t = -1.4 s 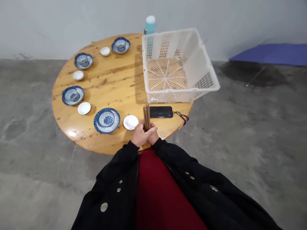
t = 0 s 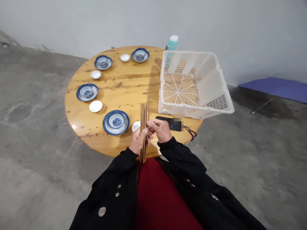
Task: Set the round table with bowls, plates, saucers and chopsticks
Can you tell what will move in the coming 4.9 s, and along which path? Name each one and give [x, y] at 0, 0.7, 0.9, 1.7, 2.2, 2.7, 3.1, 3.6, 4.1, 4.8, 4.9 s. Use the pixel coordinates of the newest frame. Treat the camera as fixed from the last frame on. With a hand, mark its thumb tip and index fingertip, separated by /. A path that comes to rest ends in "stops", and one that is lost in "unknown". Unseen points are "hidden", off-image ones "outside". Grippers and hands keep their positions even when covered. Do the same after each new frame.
bunch of wooden chopsticks: [143, 132] [130, 130] [110, 137] [100, 151] [101, 150] [102, 149] [102, 148] [102, 147] [101, 146] [118, 140] [117, 140]
pair of wooden chopsticks: hidden [149, 127] [148, 124] [141, 129] stops
left hand: [148, 128]/[149, 132] [135, 125]/[135, 129] [115, 130]/[116, 134] [103, 145]/[105, 148] [103, 144]/[106, 147] [105, 143]/[107, 146] [105, 142]/[107, 146] [105, 142]/[106, 145] [105, 141]/[106, 144] [119, 132]/[122, 136] [119, 132]/[121, 136]
right hand: [146, 122]/[147, 128] [145, 118]/[150, 123] [145, 113]/[148, 116] [139, 122]/[140, 123] [139, 122]/[140, 123] [139, 128]/[144, 131] [138, 129]/[142, 131] [138, 128]/[141, 131] [138, 127]/[142, 132] [125, 141]/[127, 145] [122, 142]/[125, 147]

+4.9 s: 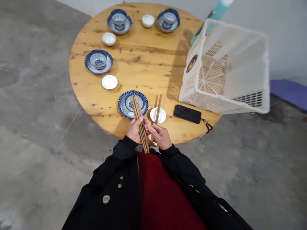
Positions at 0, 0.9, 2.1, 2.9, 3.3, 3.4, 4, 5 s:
bunch of wooden chopsticks: [141, 124] [149, 140] [107, 168] [31, 156] [25, 121] [27, 104] [45, 71] [40, 51]
pair of wooden chopsticks: hidden [153, 135] [148, 125] [97, 121] [100, 93] [101, 87] [104, 80] [108, 82]
left hand: [145, 115]/[145, 119] [153, 129]/[155, 130] [104, 156]/[108, 157] [31, 146]/[38, 146] [27, 112]/[35, 115] [30, 97]/[38, 101] [51, 66]/[55, 72] [46, 47]/[50, 54]
right hand: [149, 127]/[147, 131] [155, 149]/[156, 150] [141, 136]/[142, 138] [88, 125]/[94, 127] [91, 97]/[96, 100] [92, 90]/[97, 94] [97, 85]/[98, 85] [103, 86]/[104, 89]

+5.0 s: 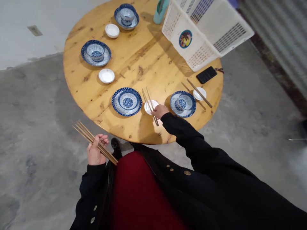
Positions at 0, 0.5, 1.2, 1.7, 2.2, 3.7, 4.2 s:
bunch of wooden chopsticks: [96, 143] [97, 142] [99, 141] [99, 139] [111, 133] [46, 172] [37, 148]
pair of wooden chopsticks: hidden hidden hidden hidden hidden [99, 108] [85, 104]
left hand: [99, 134]/[101, 136] [100, 134]/[102, 136] [103, 132]/[104, 134] [103, 130]/[105, 132] [117, 126]/[120, 129] [38, 162]/[50, 157] [39, 137]/[52, 135]
right hand: [153, 113]/[154, 114] [150, 109]/[151, 110] [151, 108]/[151, 110] [151, 106]/[154, 108] [109, 123]/[114, 127] [97, 107]/[100, 111] [84, 95]/[89, 99]

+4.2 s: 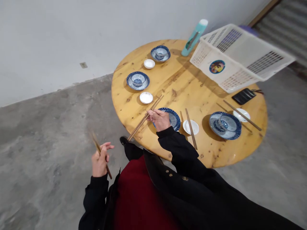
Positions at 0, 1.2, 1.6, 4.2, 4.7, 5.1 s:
bunch of wooden chopsticks: [102, 155] [129, 92] [127, 89] hidden hidden hidden
pair of wooden chopsticks: [145, 119] [144, 92] [144, 90] [148, 99] stops
left hand: [106, 145]/[110, 144] [127, 94]/[123, 101] [125, 90]/[122, 94] unknown
right hand: [147, 111]/[147, 115] [137, 89]/[135, 94] [136, 87]/[132, 89] [145, 93]/[143, 98] stops

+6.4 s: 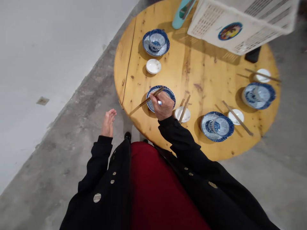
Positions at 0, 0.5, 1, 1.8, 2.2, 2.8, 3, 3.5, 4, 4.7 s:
bunch of wooden chopsticks: [148, 100] [148, 91] [129, 103] [128, 73] [138, 65] [146, 57] [146, 58] [146, 58] [148, 59] [150, 57]
left hand: [106, 111]/[115, 111] [104, 118]/[111, 118] [114, 119]/[120, 121] [113, 78]/[115, 88] [122, 71]/[120, 80] [132, 61]/[130, 69] [132, 62]/[130, 70] [132, 63]/[130, 70] [134, 65]/[131, 70] [136, 65]/[132, 68]
right hand: [151, 95]/[148, 97] [150, 88]/[148, 95] [132, 91]/[134, 98] [136, 65]/[135, 72] [144, 59]/[143, 66] [145, 60]/[143, 65] [143, 60]/[140, 66] [142, 58]/[139, 64] [143, 58]/[140, 65] [143, 55]/[139, 65]

